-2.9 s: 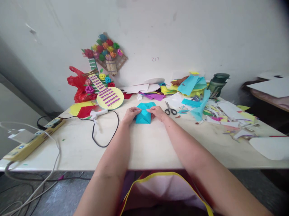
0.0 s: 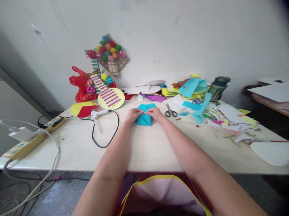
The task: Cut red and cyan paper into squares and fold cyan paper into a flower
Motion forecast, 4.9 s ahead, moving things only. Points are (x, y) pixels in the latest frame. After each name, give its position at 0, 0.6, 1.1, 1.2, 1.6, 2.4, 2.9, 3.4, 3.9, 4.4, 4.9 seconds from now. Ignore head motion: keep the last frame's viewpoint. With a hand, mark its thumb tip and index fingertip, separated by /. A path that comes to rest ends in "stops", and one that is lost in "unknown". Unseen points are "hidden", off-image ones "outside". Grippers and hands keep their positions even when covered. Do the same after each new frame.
left hand: (144, 112)/(142, 114) (143, 111)/(141, 113) (143, 110)/(140, 104) (143, 112)/(141, 104) (143, 113)/(143, 108) (143, 114)/(143, 111) stops
right hand: (144, 112)/(148, 115) (146, 111)/(149, 113) (147, 108)/(150, 112) (149, 107)/(151, 111) (149, 108)/(150, 110) (146, 113)/(146, 111) (146, 114)/(146, 109) (146, 113)/(146, 111) (147, 111)/(146, 110) (147, 111)/(145, 108) (145, 114)/(145, 110)

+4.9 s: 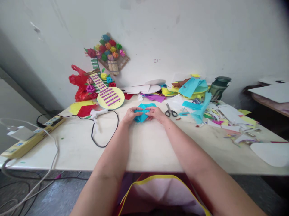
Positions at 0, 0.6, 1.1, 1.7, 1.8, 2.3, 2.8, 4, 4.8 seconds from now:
right hand: (145, 113)/(145, 110) (147, 111)/(144, 108) (149, 113)/(145, 109) (147, 109)/(145, 109) (147, 109)/(145, 110) (146, 113)/(145, 111) (146, 113)/(146, 112) (144, 111)/(148, 112) (142, 115)/(139, 113)

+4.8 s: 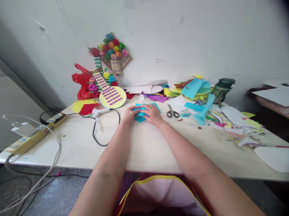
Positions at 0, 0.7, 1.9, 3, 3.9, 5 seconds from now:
left hand: (141, 110)/(139, 108) (141, 111)/(140, 109) (145, 115)/(145, 112) (143, 112)/(143, 111) stops
right hand: (144, 115)/(140, 113) (144, 115)/(141, 117) (147, 112)/(150, 114) (147, 112)/(148, 113) stops

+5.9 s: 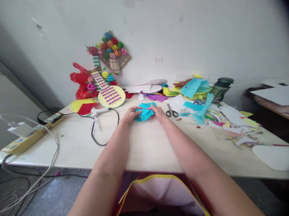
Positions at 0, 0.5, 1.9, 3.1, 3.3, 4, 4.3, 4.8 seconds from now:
right hand: (150, 104)/(147, 109) (148, 108)/(150, 112) (144, 111)/(148, 114) stops

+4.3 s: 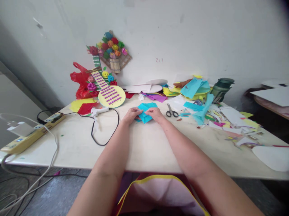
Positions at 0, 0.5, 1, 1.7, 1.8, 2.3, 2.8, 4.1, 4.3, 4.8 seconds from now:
folded cyan paper: (145, 116) (145, 116) (145, 117) (145, 116) (145, 115) (143, 111) (145, 108) stops
right hand: (145, 112)/(146, 114) (145, 111)/(146, 114) (145, 111)/(148, 113) (147, 109)/(151, 113) (146, 109)/(150, 113) (147, 107)/(148, 111) (147, 110)/(149, 111) (147, 111)/(148, 112) (147, 111)/(149, 113) (147, 110)/(151, 110)

